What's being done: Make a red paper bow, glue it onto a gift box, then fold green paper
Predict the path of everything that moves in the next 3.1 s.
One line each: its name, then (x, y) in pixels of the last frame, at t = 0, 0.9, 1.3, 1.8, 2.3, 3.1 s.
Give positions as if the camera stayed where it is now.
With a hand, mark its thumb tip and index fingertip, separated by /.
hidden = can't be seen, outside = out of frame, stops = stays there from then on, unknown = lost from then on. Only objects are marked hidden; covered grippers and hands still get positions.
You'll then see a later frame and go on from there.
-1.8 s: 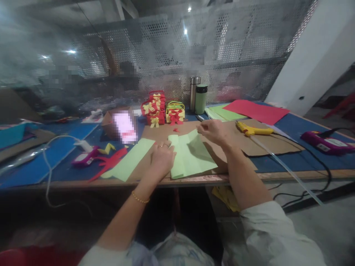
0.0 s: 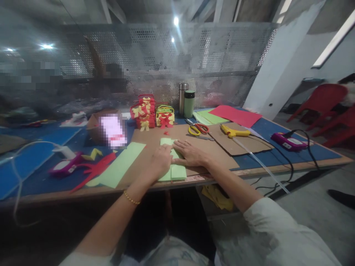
yellow hot glue gun: (232, 132) (232, 132) (230, 132) (232, 129) (197, 126) (180, 135)
left hand: (170, 156)/(173, 152) (168, 150)/(166, 140) (166, 153)/(162, 136) (161, 149)/(164, 143) (161, 149)/(162, 142) (162, 149)/(158, 139)
right hand: (171, 162)/(169, 148) (219, 133)/(217, 130) (239, 135)/(234, 133) (236, 135)/(234, 128) (197, 134)/(202, 143) (177, 141)/(185, 146)

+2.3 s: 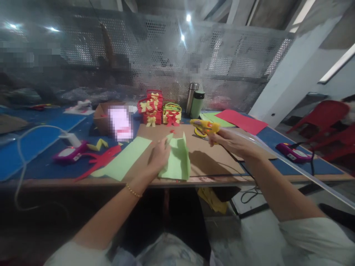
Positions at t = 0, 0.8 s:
yellow hot glue gun: (207, 127) (188, 134)
right hand: (209, 135)/(211, 144) (185, 139)/(192, 145)

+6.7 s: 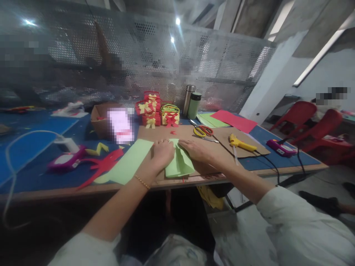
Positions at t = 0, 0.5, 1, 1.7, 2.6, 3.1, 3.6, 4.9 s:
left hand: (173, 148)/(172, 148) (172, 147)/(175, 146) (174, 149)/(176, 150) (173, 149)/(176, 150) (173, 148)/(175, 146) (175, 149)/(177, 144) (177, 147)/(177, 146) (181, 157)/(176, 141)
right hand: (182, 149)/(176, 148) (178, 146)/(176, 146) (178, 147)/(172, 141) unknown

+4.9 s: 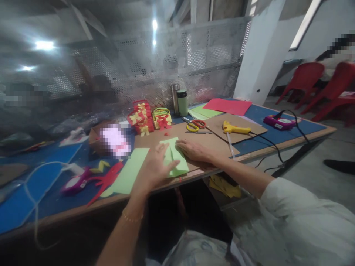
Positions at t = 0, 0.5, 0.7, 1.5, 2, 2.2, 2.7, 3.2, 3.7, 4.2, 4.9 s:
light green folded paper sheet: (174, 157) (171, 159) (167, 164) (177, 160) (172, 159) (171, 158) stops
left hand: (174, 158)/(168, 143) (150, 171)/(160, 165) (144, 165)/(150, 164) (164, 140)/(171, 138) (160, 162)/(172, 161) (162, 160)/(170, 162) (164, 165)/(168, 169) (166, 171)/(175, 167) (167, 171)/(173, 171) stops
right hand: (181, 150)/(175, 150) (207, 161)/(197, 158) (221, 173)/(208, 170) (188, 182)/(185, 171) (183, 181)/(178, 183) (183, 181)/(178, 182) (186, 177)/(180, 182) (185, 173)/(181, 179) (179, 160)/(175, 161) (179, 162)/(172, 165) (182, 163)/(182, 164)

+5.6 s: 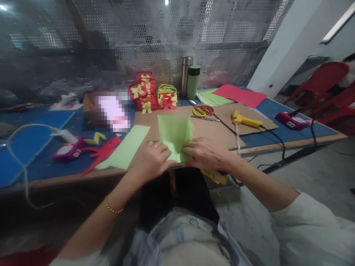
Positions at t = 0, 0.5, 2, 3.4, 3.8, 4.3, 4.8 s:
left hand: (174, 160)/(168, 156) (168, 160)/(170, 157) (164, 150)/(168, 141) (167, 160)/(166, 150) stops
right hand: (183, 163)/(189, 157) (186, 160)/(186, 158) (185, 145)/(184, 148) stops

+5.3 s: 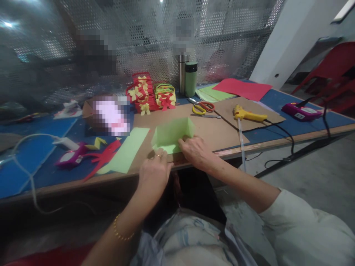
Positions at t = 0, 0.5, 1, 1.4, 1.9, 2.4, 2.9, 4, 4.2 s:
left hand: (168, 163)/(165, 153) (168, 164)/(168, 152) (173, 164)/(169, 153) (179, 168)/(174, 155) (178, 168)/(177, 150) (178, 169)/(176, 151) (173, 165)/(175, 150) (172, 171)/(167, 153) (173, 170)/(169, 152)
right hand: (184, 146)/(182, 148) (184, 146)/(182, 148) (184, 146)/(182, 147) (186, 149)/(182, 145) (185, 164)/(180, 155) (186, 162)/(180, 155) (179, 169)/(179, 153) (183, 167)/(180, 154) (183, 166)/(180, 153)

